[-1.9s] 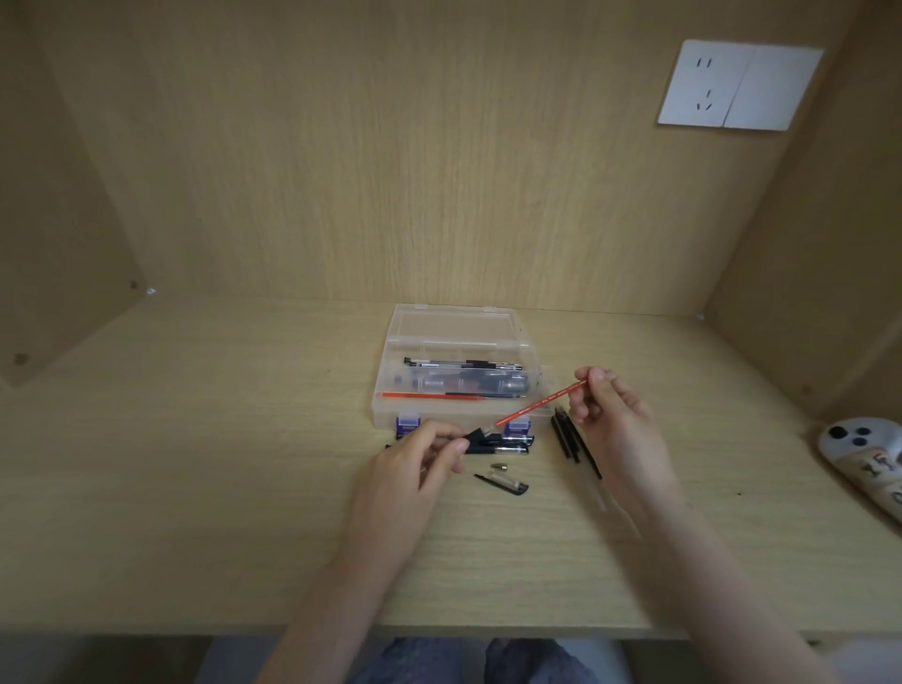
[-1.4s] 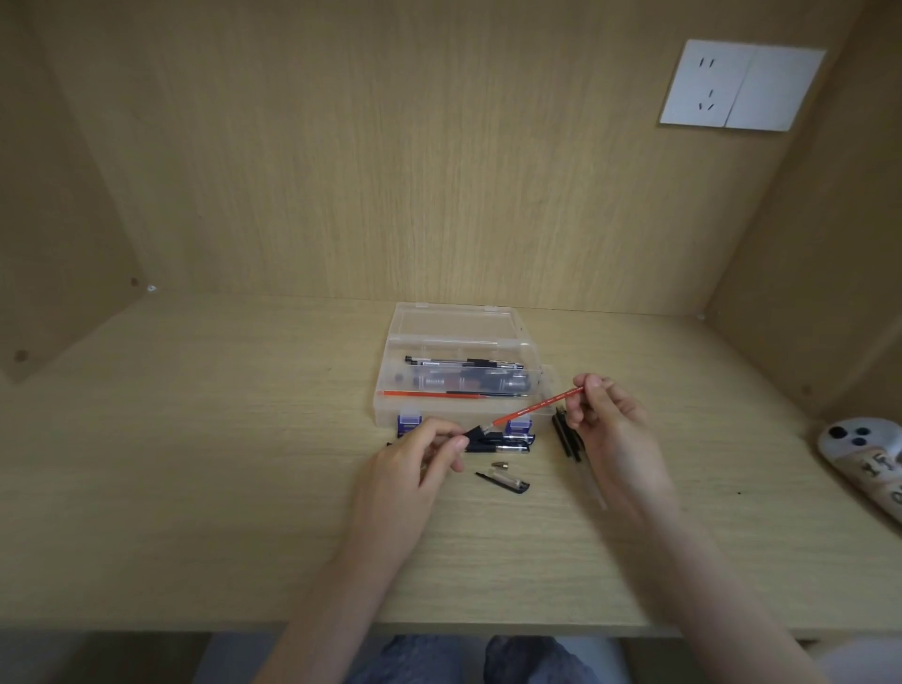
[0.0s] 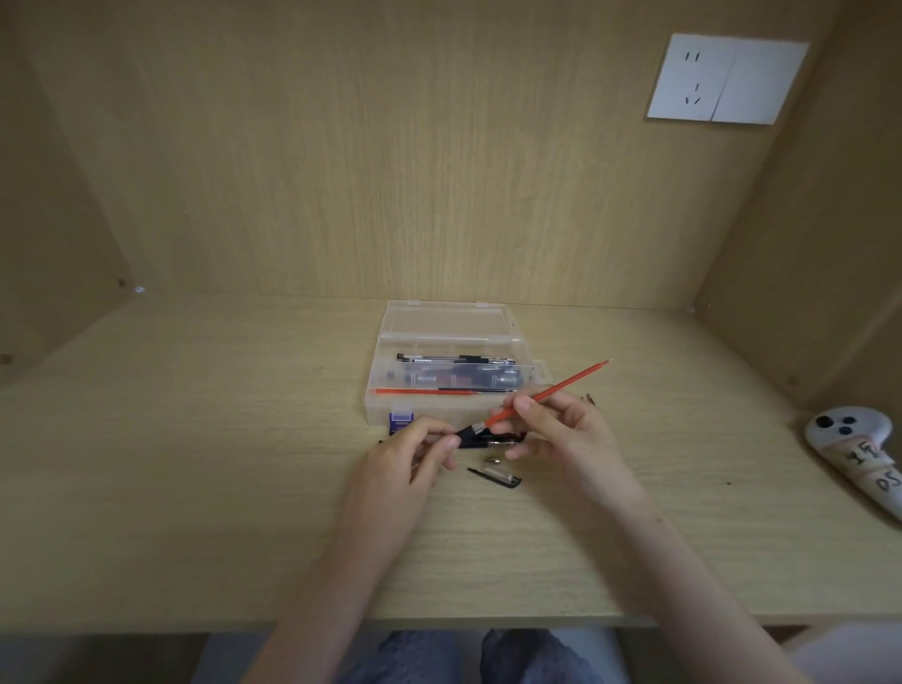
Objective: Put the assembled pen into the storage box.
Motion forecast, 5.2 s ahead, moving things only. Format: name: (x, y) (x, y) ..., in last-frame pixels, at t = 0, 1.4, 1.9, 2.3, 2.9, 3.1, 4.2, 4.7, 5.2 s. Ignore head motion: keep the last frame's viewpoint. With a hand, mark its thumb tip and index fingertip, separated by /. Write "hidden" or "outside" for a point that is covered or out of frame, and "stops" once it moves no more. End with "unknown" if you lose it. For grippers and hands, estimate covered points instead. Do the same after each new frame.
red ink refill: (547, 392) (519, 401) (471, 411) (474, 420) (476, 425) (478, 426) hidden hidden hidden
metal pen tip: (493, 460) (493, 460) (493, 460) (490, 459) (518, 404) (507, 411) (489, 435) stops
left hand: (453, 441)/(460, 440) (451, 436)/(460, 431) (447, 434)/(451, 427) (456, 439)/(452, 426) (460, 444)/(456, 431) (461, 445)/(457, 432) (466, 452)/(463, 440) stops
right hand: (516, 401)/(502, 404) (507, 447)/(498, 440) (494, 424)/(487, 410) (489, 463)/(482, 451) (521, 405)/(516, 398) (508, 415)/(503, 404) (485, 412)/(494, 452) (487, 418)/(483, 424) (483, 428)/(482, 429)

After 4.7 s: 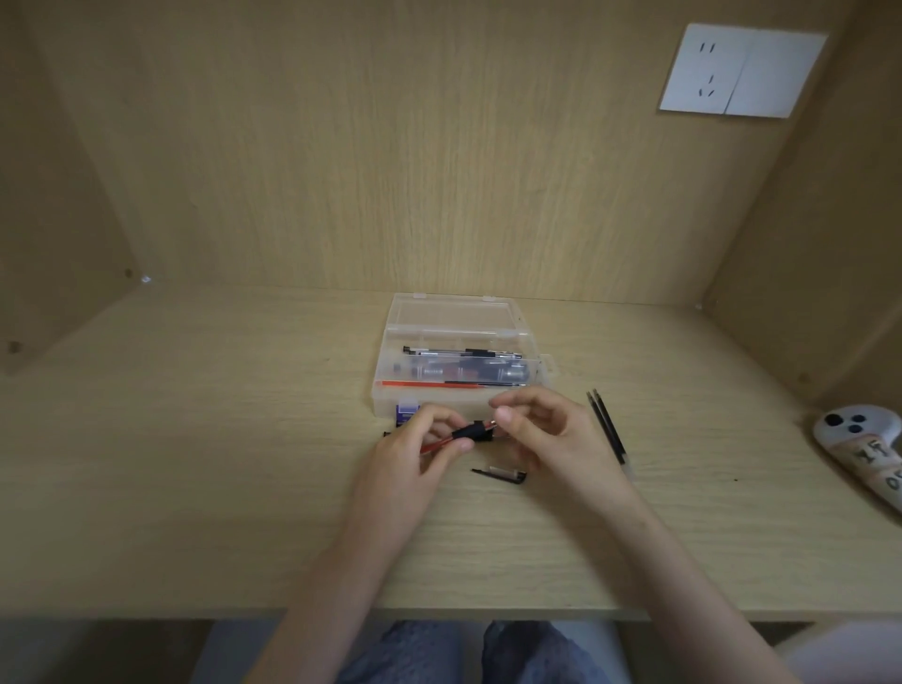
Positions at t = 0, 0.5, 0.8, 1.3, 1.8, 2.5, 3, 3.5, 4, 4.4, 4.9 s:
clear pen with black grip: (451, 440) (454, 439) (459, 436) (454, 432) (456, 435) (463, 447) (450, 355) (465, 352) (454, 354) stops
clear pen cap with black clip: (500, 474) (500, 474) (500, 474) (504, 460) (529, 418) (508, 441) (498, 343) stops
clear pen with black grip: (476, 437) (476, 437) (476, 437) (476, 437) (476, 437) (476, 437) (476, 437) (476, 437) (476, 435) (468, 456) (482, 446)
left hand: (473, 444)/(469, 430) (474, 450)/(479, 422) (464, 442)/(484, 415) (464, 436)/(476, 412) (469, 441)/(480, 411) (469, 451)/(479, 430) (452, 361)/(466, 343) (460, 339)/(471, 336) (479, 448)/(483, 431) (492, 458)/(477, 442) (499, 446)/(491, 437)
right hand: (495, 411)/(491, 417) (491, 421)/(490, 422) (490, 405)/(497, 425) (510, 463)/(511, 459) (544, 407)/(533, 408) (507, 439)/(497, 435) (501, 431)/(488, 446) (506, 430)/(492, 450) (517, 434)/(509, 424) (495, 451)/(495, 445) (502, 444)/(494, 435)

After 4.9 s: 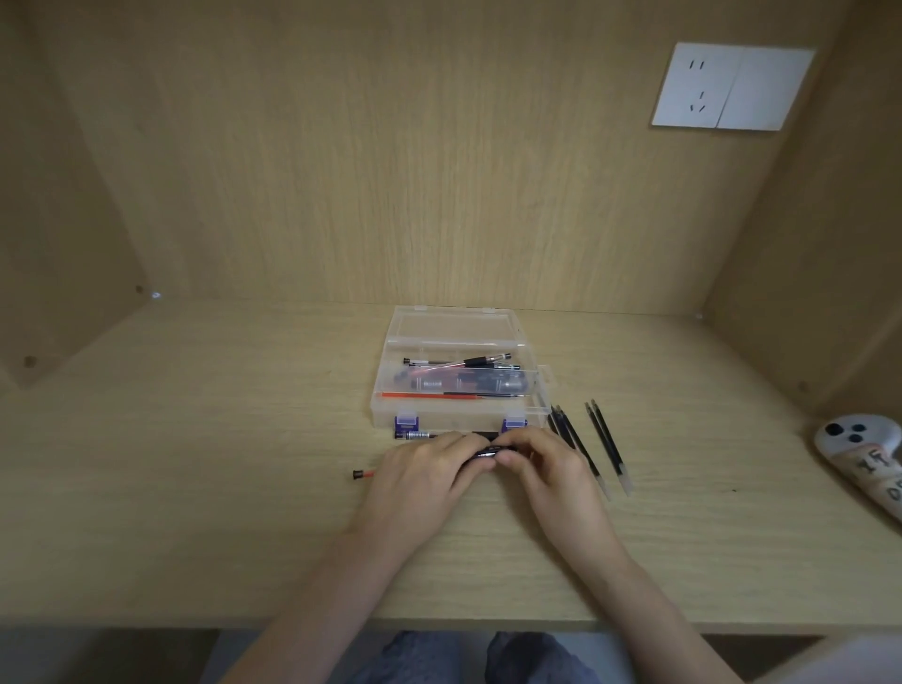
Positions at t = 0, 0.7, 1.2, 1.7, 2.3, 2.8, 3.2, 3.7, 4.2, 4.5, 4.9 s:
clear pen with black grip: (465, 456) (434, 445) (452, 455) (460, 448) (434, 434) (438, 442) (434, 439) (436, 443) (437, 439) (435, 437) (429, 435)
clear pen cap with black clip: (493, 451) (490, 464) (485, 470) stops
metal pen tip: hidden (476, 436) (495, 458) (507, 449) (526, 434) (490, 454) stops
red ink refill: hidden hidden hidden hidden (468, 419) (469, 430) (470, 415) (580, 451) (519, 447) stops
red ink refill: (431, 396) (431, 396) (431, 396) (431, 396) (431, 396) (431, 396) (431, 396) (431, 396) (431, 396) (431, 396) (422, 373)
left hand: (494, 456)/(487, 448) (470, 445)/(460, 423) (489, 461)/(485, 449) (482, 455)/(473, 445) (465, 438)/(452, 428) (476, 445)/(465, 434) (476, 444)/(466, 432) (478, 448)/(469, 434) (477, 446)/(468, 436) stops
right hand: (498, 454)/(490, 446) (492, 474)/(490, 454) (491, 463)/(489, 455) (499, 459)/(500, 444) (516, 436)/(513, 434) (498, 452)/(495, 427) (530, 410)/(526, 403) (578, 386)/(580, 395) (495, 379)/(481, 374) (472, 393)/(462, 393) (463, 377)/(464, 376)

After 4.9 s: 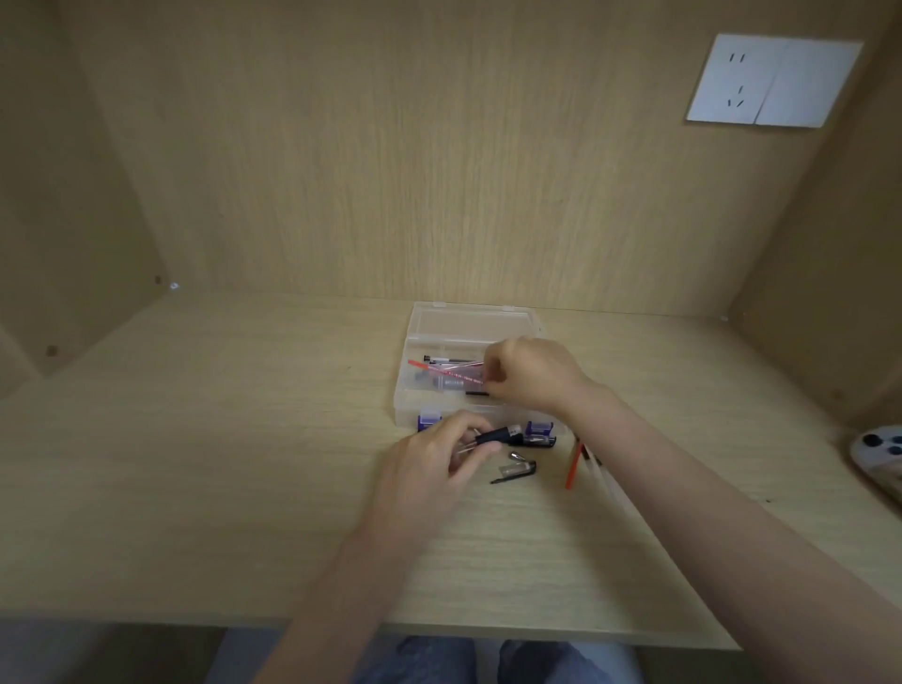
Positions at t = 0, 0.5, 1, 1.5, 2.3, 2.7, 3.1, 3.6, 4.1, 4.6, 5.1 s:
clear pen with black grip: (474, 441) (464, 426) (465, 425) (463, 424) (464, 430) (467, 432) (467, 433) (469, 439) (471, 438) (473, 440) (466, 426)
metal pen tip: (517, 457) (517, 457) (517, 457) (517, 457) (517, 457) (517, 455) (549, 410) (521, 426) (514, 430) (516, 432) (512, 408)
red ink refill: (459, 375) (539, 376) (552, 377) (556, 382) (504, 412) (509, 419) (509, 420) hidden hidden hidden hidden
left hand: (499, 446)/(490, 435) (483, 429)/(480, 424) (481, 427)/(479, 423) (482, 427)/(478, 422) (486, 432)/(476, 421) (486, 433)/(478, 422) (488, 436)/(480, 423) (492, 440)/(485, 430) (494, 442)/(487, 433) (491, 445)/(487, 433) (482, 434)/(483, 417)
right hand: (487, 377)/(488, 376) (579, 336)/(561, 344) (599, 342)/(580, 352) (601, 352)/(583, 360) (525, 438)/(518, 434) (511, 449)/(505, 444) (543, 420)/(541, 409) (516, 428)/(513, 423) (515, 422)/(515, 414) (512, 431)/(515, 433) (518, 462)/(512, 448)

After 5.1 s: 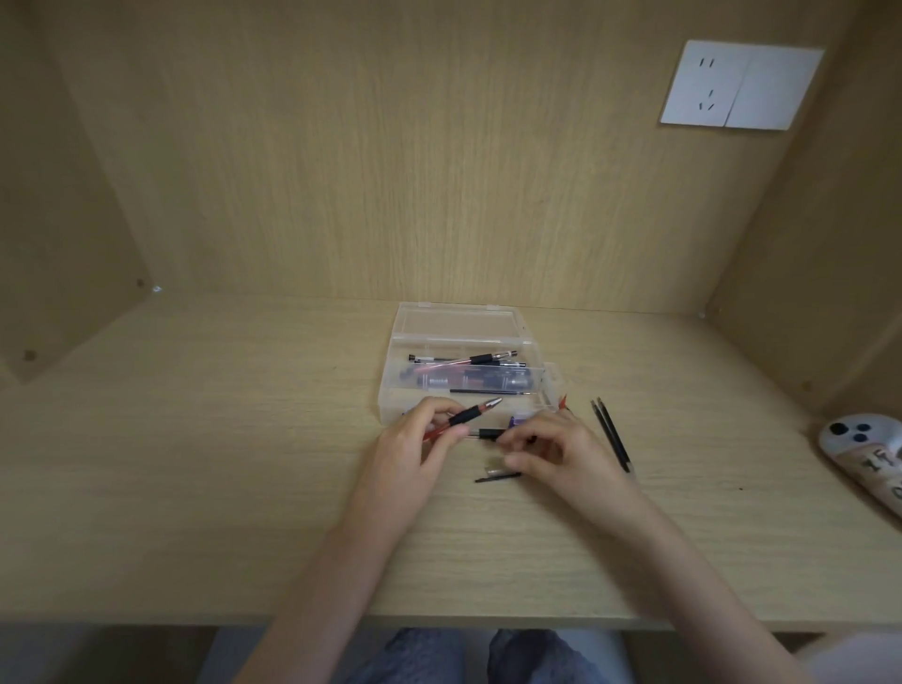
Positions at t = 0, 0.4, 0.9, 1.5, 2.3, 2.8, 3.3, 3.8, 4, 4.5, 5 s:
clear pen with black grip: (448, 422) (454, 428) (464, 435) (469, 444) (471, 361) (462, 361) stops
clear pen cap with black clip: (498, 475) (530, 425) (517, 429) (516, 439) (508, 357) (509, 359) hidden hidden hidden hidden hidden
clear pen with black grip: (478, 434) (478, 434) hidden hidden (473, 446) (477, 444) (460, 455) (456, 445) (460, 448) (469, 449) (475, 445)
clear pen cap with black clip: hidden hidden hidden hidden (525, 447) (528, 443) (524, 454) (509, 462) (506, 470) stops
metal pen tip: hidden hidden hidden hidden hidden hidden hidden (503, 439) (503, 446) (508, 449) (520, 444)
left hand: (465, 430)/(466, 412) (469, 432)/(474, 416) (480, 439)/(483, 427) (475, 443)/(482, 435) (469, 348)/(482, 344) (507, 439)/(512, 423) (509, 447)/(498, 449) (486, 449)/(481, 433) (489, 456)/(484, 442) (498, 453)/(492, 447) (494, 448)/(481, 441)
right hand: (501, 456)/(494, 442) (529, 431)/(528, 423) (511, 434)/(509, 424) (509, 447)/(505, 429) (512, 455)/(512, 442) (498, 448)/(502, 432) (492, 463)/(496, 455) (490, 465)/(497, 440) (498, 453)/(496, 430) (502, 452)/(499, 454) (505, 454)/(511, 444)

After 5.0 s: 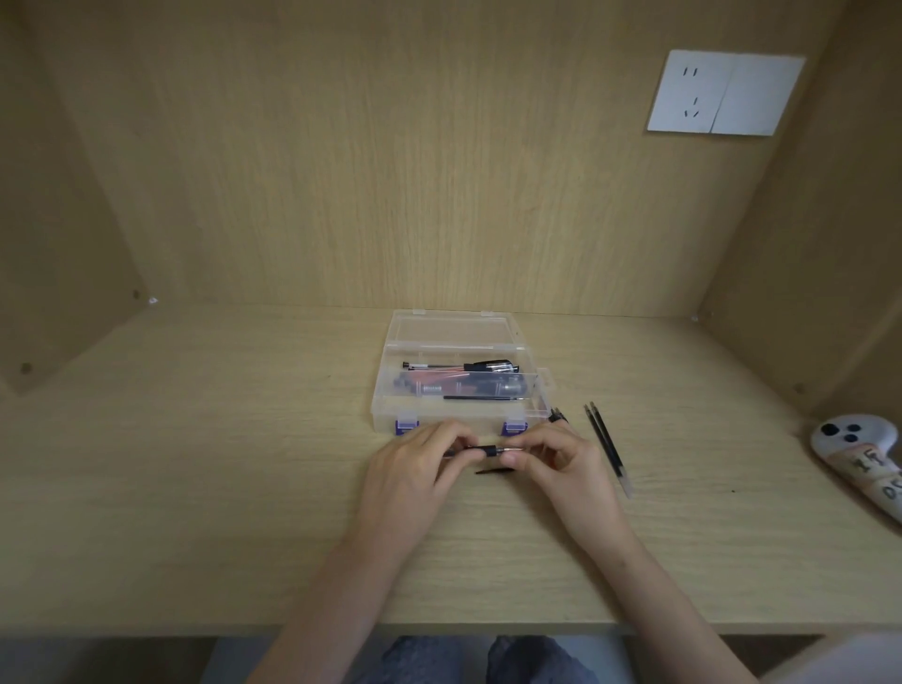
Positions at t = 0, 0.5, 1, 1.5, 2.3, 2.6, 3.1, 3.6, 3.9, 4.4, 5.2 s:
clear pen with black grip: (467, 451) (466, 451) (461, 440) (465, 445) (466, 447) (464, 447) (460, 444) (457, 440) (454, 431) stops
metal pen tip: (512, 450) (514, 448) (526, 437) (495, 451) (490, 459) stops
black ink refill: hidden hidden (500, 430) (505, 436) (588, 439) (576, 449) (576, 449) (576, 449) (576, 449) hidden hidden
black ink refill: (471, 398) (471, 398) (471, 398) (471, 398) (471, 398) (471, 398) (474, 404) (471, 366) (495, 366) (537, 376) (533, 382)
left hand: (486, 454)/(473, 447) (488, 457)/(479, 446) (463, 437)/(458, 444) (474, 441)/(470, 443) (480, 445)/(474, 446) (479, 448)/(475, 447) (475, 443)/(471, 447) (467, 437)/(466, 439) (461, 431)/(459, 435) (455, 428)/(456, 428) (452, 429)/(456, 432)
right hand: (497, 459)/(502, 450) (500, 459)/(503, 445) (513, 447)/(515, 436) (498, 453)/(495, 428) (572, 386)/(579, 401) (568, 378)/(566, 390) (505, 390)/(497, 389) (497, 374)/(494, 372) (521, 352)/(514, 347) (577, 348)/(550, 361) (570, 360)/(546, 368)

